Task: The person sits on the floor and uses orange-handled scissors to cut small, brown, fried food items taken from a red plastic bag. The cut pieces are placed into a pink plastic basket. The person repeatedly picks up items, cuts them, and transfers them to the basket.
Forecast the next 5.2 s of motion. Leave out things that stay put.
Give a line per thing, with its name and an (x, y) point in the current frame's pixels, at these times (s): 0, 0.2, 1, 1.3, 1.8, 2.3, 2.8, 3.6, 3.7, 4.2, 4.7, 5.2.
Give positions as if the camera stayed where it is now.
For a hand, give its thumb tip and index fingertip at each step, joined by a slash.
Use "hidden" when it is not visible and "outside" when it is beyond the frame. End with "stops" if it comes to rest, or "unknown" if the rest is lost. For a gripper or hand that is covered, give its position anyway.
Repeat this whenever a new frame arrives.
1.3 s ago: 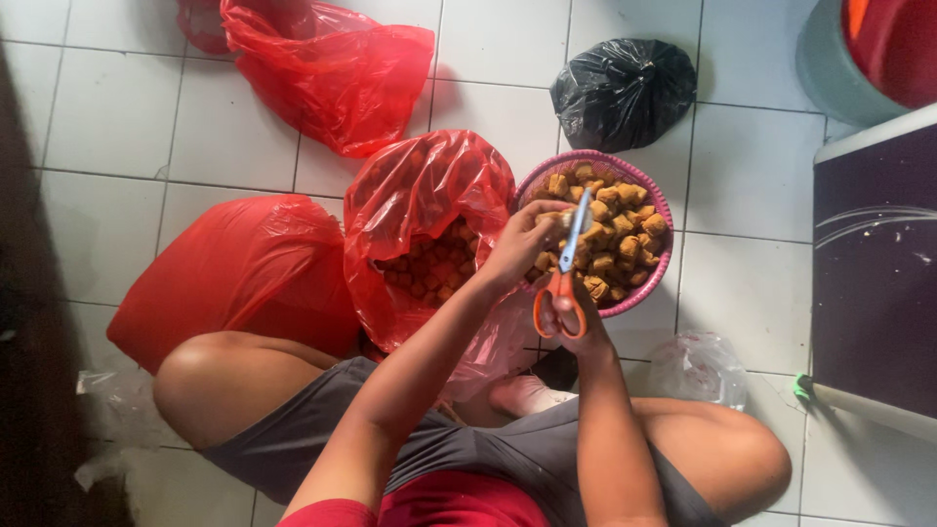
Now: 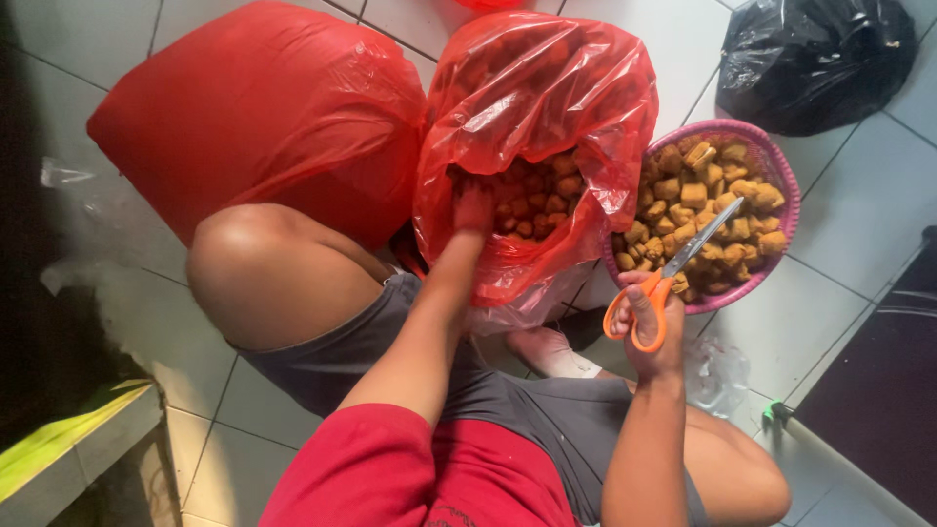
orange-handled scissors: (666, 275) (668, 276) (687, 318) (731, 363) (747, 371) (747, 364) (674, 312) (676, 302) (685, 297) (727, 311) (759, 314) (698, 345)
brown fried tofu piece: hidden hidden (679, 171) (762, 208) (777, 267) (755, 298) (736, 305) (690, 265) (670, 255) hidden hidden hidden
brown fried tofu piece: hidden hidden hidden hidden hidden hidden hidden hidden hidden hidden (700, 289) (708, 227)
left hand: (496, 195)/(495, 179) (519, 234)/(512, 202) (667, 168)/(677, 174) (745, 207)/(753, 209) (772, 267)/(777, 267) (755, 304)/(749, 304) (741, 308)/(733, 307) (676, 255)/(703, 256) (653, 235)/(673, 229) (673, 238)/(679, 219) (707, 296)/(691, 268) (695, 229)/(703, 239)
right hand: (636, 288)/(628, 279) (635, 289)/(628, 279) (698, 383)/(633, 324) (751, 451)/(683, 390) (786, 468)/(680, 367) (755, 445)/(675, 369) (641, 338)/(629, 320) (656, 329)/(646, 332) (662, 321)/(649, 311) (687, 305)/(685, 298) (709, 301)/(700, 295) (682, 394)/(637, 346)

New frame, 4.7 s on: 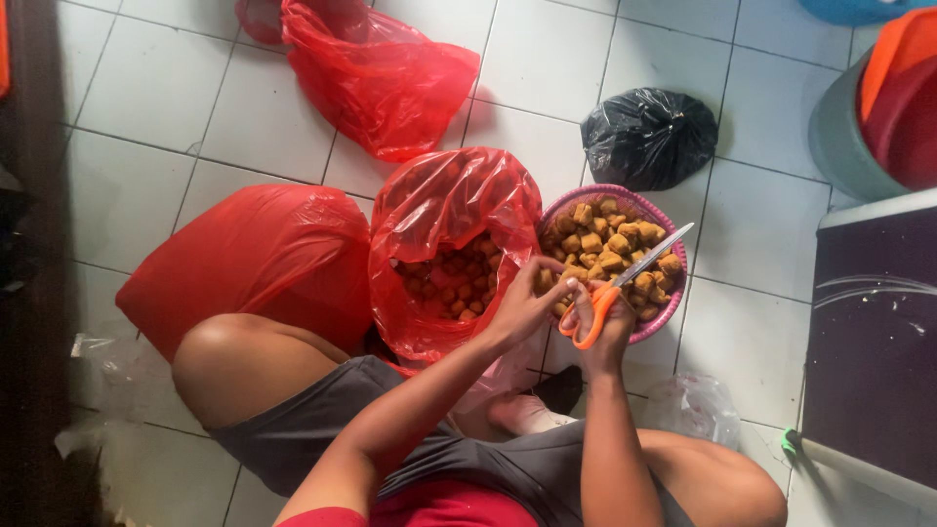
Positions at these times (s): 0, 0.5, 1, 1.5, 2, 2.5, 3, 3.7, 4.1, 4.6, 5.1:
orange-handled scissors: (616, 285) (564, 308) (554, 323) (572, 320) (613, 315) (624, 306) (548, 348) (550, 341) (550, 335) (549, 335) (555, 329)
brown fried tofu piece: (570, 281) (547, 233) (556, 226) (576, 274) hidden hidden hidden hidden hidden hidden hidden
brown fried tofu piece: hidden hidden hidden hidden hidden (583, 290) (543, 230) (554, 277) stops
left hand: (572, 282)/(561, 271) (537, 236)/(551, 243) (546, 228)/(560, 238) (571, 281)/(576, 277) (578, 291)/(585, 275) (576, 287)/(589, 281) (539, 241)/(538, 204) (553, 282)/(557, 236) (553, 282)/(565, 287) (566, 300)/(562, 284) (533, 270)/(561, 267)
right hand: (578, 286)/(575, 287) (561, 345)/(532, 330) (578, 381)/(544, 367) (562, 370)/(549, 359) (585, 324)/(577, 321) (580, 306)/(581, 307) (578, 410)/(517, 375) (562, 403)/(530, 382) (524, 392)/(524, 370) (537, 350)/(531, 337) (539, 365)/(527, 339)

